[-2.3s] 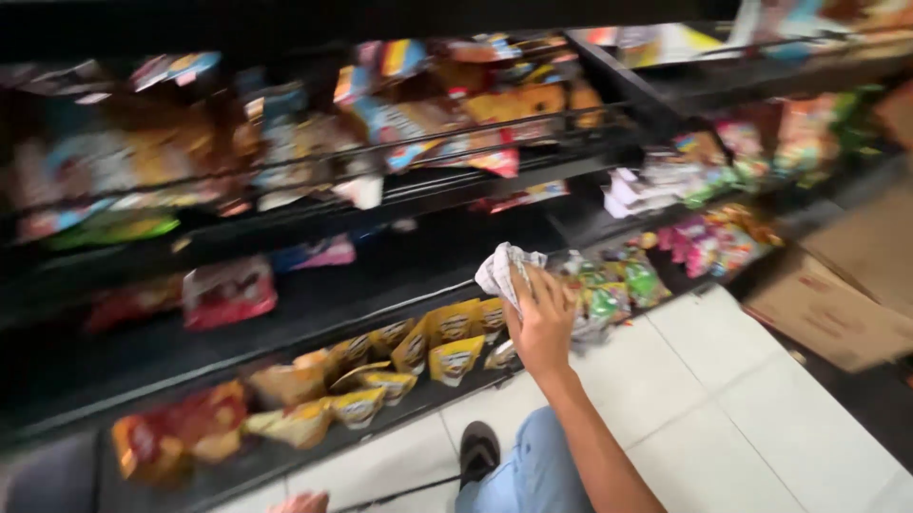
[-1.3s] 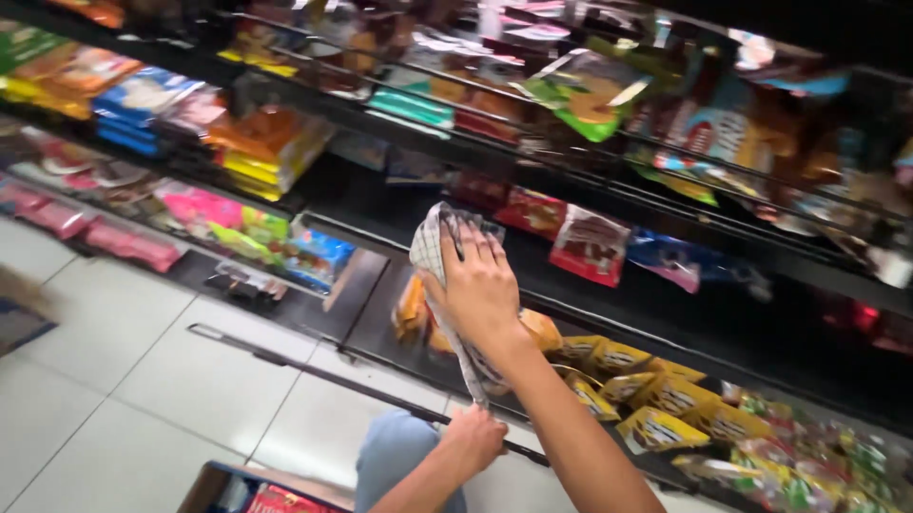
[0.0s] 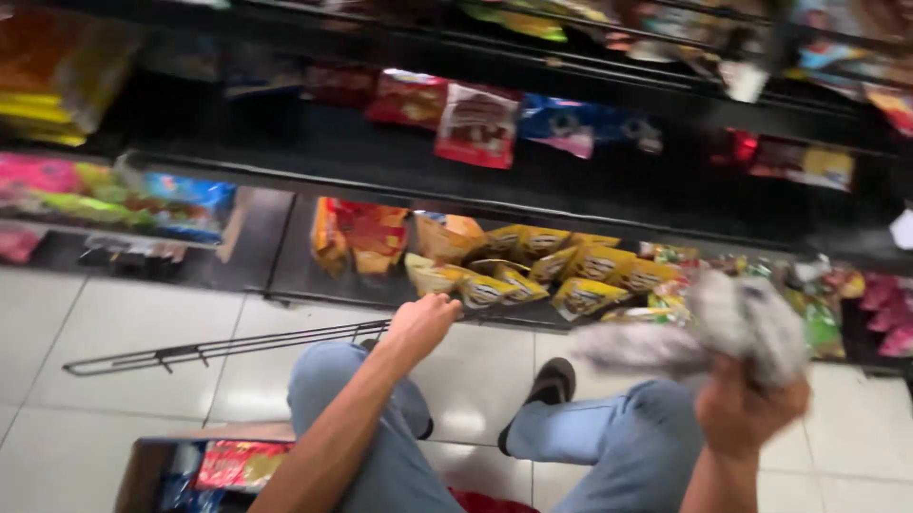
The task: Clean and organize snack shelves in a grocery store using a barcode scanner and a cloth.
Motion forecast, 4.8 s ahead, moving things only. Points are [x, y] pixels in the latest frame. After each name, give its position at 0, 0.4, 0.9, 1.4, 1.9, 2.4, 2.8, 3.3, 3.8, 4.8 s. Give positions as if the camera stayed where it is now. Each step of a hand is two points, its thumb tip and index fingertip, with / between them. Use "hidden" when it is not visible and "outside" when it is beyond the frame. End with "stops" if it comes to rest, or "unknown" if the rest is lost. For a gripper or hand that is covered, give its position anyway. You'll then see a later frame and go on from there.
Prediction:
white checkered cloth: [728, 331] [637, 336] [604, 333] [585, 342] [607, 339] [597, 345] [614, 331] [603, 339] [603, 340] [719, 375]
black wire shelf rail: [392, 326] [474, 309] [461, 317] [464, 314] [461, 314] [460, 311] [458, 309] [460, 307] [461, 305] [471, 308]
left hand: [446, 317]/[448, 315] [525, 299]/[509, 302] [535, 308]/[520, 305] [535, 307]/[518, 306] [534, 314]/[519, 310] [534, 313]/[520, 309] [537, 313]/[520, 308] [534, 311]/[519, 306] [531, 311]/[512, 307] [520, 316]/[505, 311]
right hand: [709, 323]/[726, 305] [644, 345]/[654, 304] [603, 347]/[613, 304] [576, 360]/[584, 323] [594, 355]/[610, 315] [583, 360]/[591, 325] [594, 345]/[617, 313] [597, 353]/[617, 324] [602, 353]/[619, 325] [735, 380]/[737, 343]

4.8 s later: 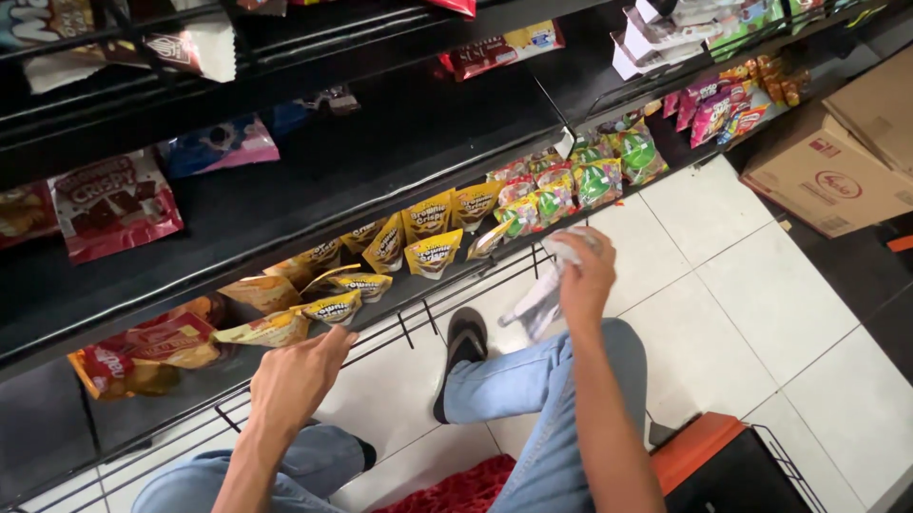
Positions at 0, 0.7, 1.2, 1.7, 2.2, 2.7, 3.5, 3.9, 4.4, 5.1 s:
white checkered cloth: [556, 274] [565, 266] [550, 265] [480, 292] [425, 315] [410, 327] [452, 306] [549, 252] [405, 347] [416, 343]
black wire shelf rail: [292, 375] [289, 373] [279, 373] [281, 377] [272, 378] [272, 385] [277, 367] [279, 371] [272, 404] [264, 376]
left hand: [350, 347]/[335, 349] [348, 344]/[334, 348] [359, 351]/[357, 331] [363, 351]/[361, 330] [366, 352]/[365, 330] [363, 352]/[360, 327] [359, 355]/[358, 326] [359, 357]/[358, 325] [391, 381]/[393, 355] [397, 400]/[361, 364]
right hand: [571, 269]/[554, 239] [579, 253]/[595, 221] [552, 258]/[563, 229] [497, 283]/[497, 250] [430, 345]/[409, 304] [417, 351]/[402, 304] [458, 312]/[454, 271] [548, 255]/[562, 224] [405, 371]/[394, 317] [402, 362]/[413, 322]

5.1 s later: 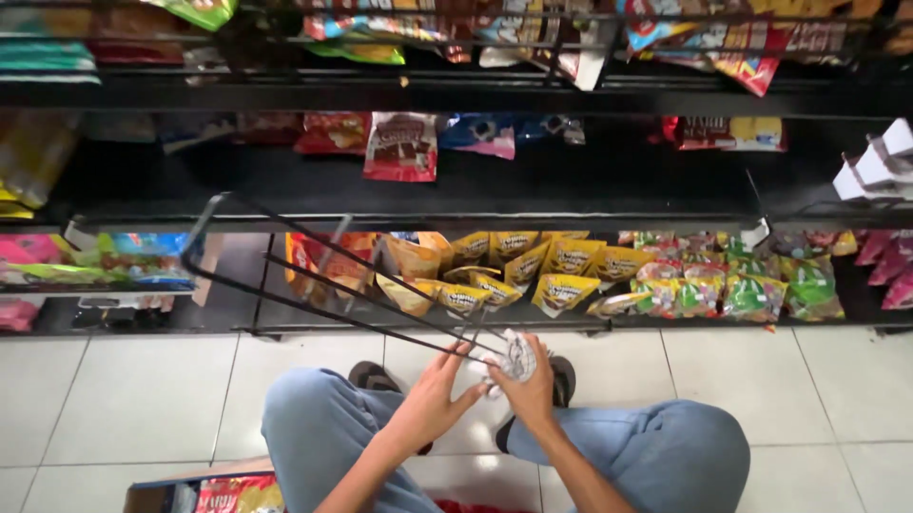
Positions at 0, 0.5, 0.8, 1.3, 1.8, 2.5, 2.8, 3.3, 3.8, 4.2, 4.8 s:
white checkered cloth: [511, 358] [505, 372] [501, 369] [528, 382] [502, 350] [644, 336] [577, 326] [673, 350] [569, 330] [499, 339] [647, 349]
black wire shelf rail: [399, 313] [502, 276] [524, 270] [538, 306] [449, 337] [416, 341] [412, 331] [415, 331] [404, 350] [414, 347] [400, 344]
left hand: [481, 385]/[467, 343] [499, 365]/[503, 342] [483, 350]/[488, 339] [467, 343]/[470, 314] [469, 344]/[465, 316] [453, 336]/[453, 315] [446, 335]/[449, 313] [443, 335]/[442, 307] [459, 352]/[440, 346] [466, 349]/[447, 347] [451, 343]/[421, 350]
right hand: [492, 367]/[516, 339] [478, 374]/[493, 354] [488, 373]/[507, 342] [509, 387]/[540, 370] [499, 360]/[500, 332] [664, 332]/[683, 314] [580, 340]/[586, 316] [704, 346]/[723, 330] [580, 337]/[590, 317] [497, 366]/[496, 339] [678, 338]/[697, 318]

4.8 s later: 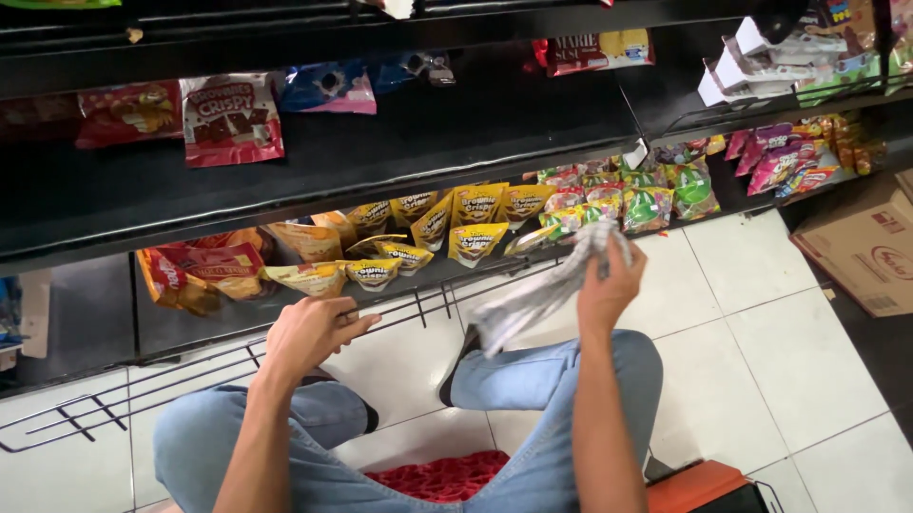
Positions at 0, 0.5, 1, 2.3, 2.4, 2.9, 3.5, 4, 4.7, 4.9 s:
white checkered cloth: [571, 274] [728, 286] [662, 380] [579, 417] stops
black wire shelf rail: [321, 335] [340, 320] [333, 314] [308, 238] [361, 244] [459, 247] [304, 251] [300, 199] [287, 179] [286, 180]
left hand: [378, 318]/[347, 334] [374, 308]/[350, 313] [378, 314]/[362, 305] [384, 331]/[388, 297] [387, 343]/[392, 312] [398, 319]/[381, 292] [287, 271]/[269, 269] [214, 260]/[192, 252] [140, 226]/[115, 220] [143, 227]/[119, 224]
right hand: [594, 254]/[608, 232] [743, 292]/[769, 278] [657, 385]/[667, 328] [390, 325]/[388, 291] [392, 321]/[385, 301] [376, 296]/[377, 290] [383, 306]/[365, 280] [466, 188]/[452, 164] [455, 158]/[432, 137] [451, 163]/[431, 144]

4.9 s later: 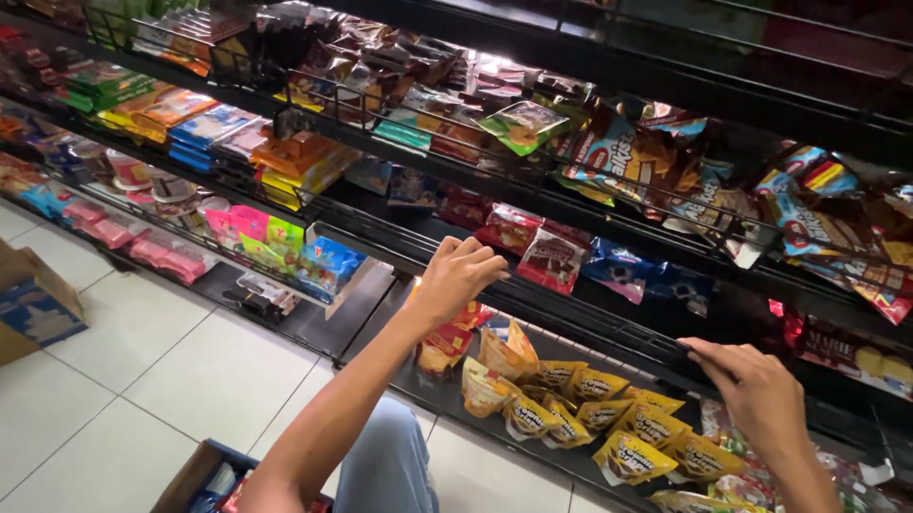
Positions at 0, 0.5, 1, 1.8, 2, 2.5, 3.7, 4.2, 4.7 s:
white checkered cloth: outside outside outside outside outside outside hidden hidden [611, 484]
black wire shelf rail: [549, 306] [553, 304] [559, 302] [555, 301] [559, 300] [552, 303] [542, 286] stops
black barcode scanner: hidden hidden hidden hidden hidden hidden [239, 497] [239, 497] [258, 498]
left hand: [506, 278]/[499, 271] [508, 280]/[501, 273] [512, 276]/[512, 268] [511, 283]/[515, 253] [510, 281]/[511, 254] [510, 281]/[509, 260] [214, 496]/[211, 488] outside outside/[260, 507]

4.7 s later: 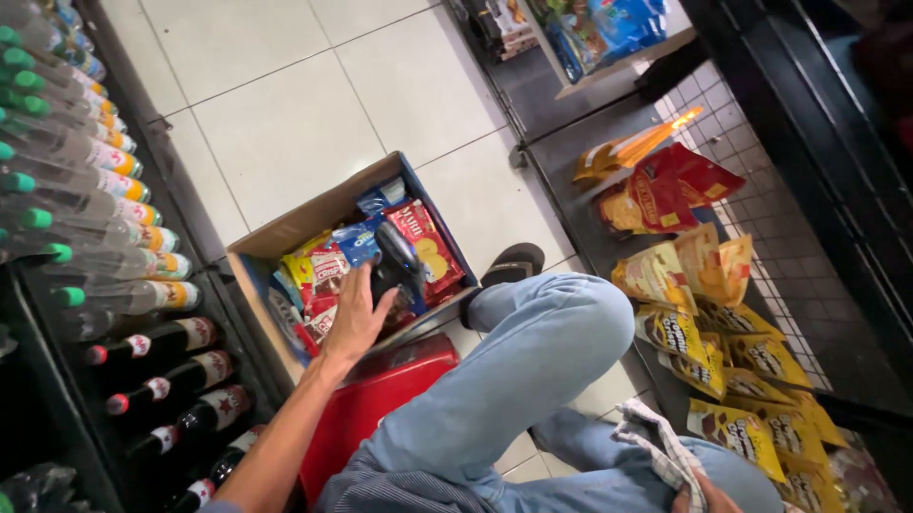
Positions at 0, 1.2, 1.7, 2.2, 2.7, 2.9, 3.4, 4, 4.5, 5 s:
white checkered cloth: [660, 446] [663, 501] [698, 492] [733, 483] outside outside outside outside outside outside
black barcode scanner: [392, 264] [632, 338] stops
red Marie biscuit pack: [425, 245] [425, 245] [425, 245] [424, 241] [444, 237] [579, 256] [820, 490] [804, 497] [827, 495] [792, 493]
left hand: [397, 292]/[375, 260] [549, 287]/[567, 243] [343, 245]/[327, 226] [423, 246]/[391, 240] [403, 227]/[403, 211] [447, 243]/[471, 218] [716, 407]/[755, 462] [684, 437]/[694, 438] [687, 444]/[701, 437] [686, 429]/[688, 422]
right hand: [685, 484]/[689, 466] outside unknown

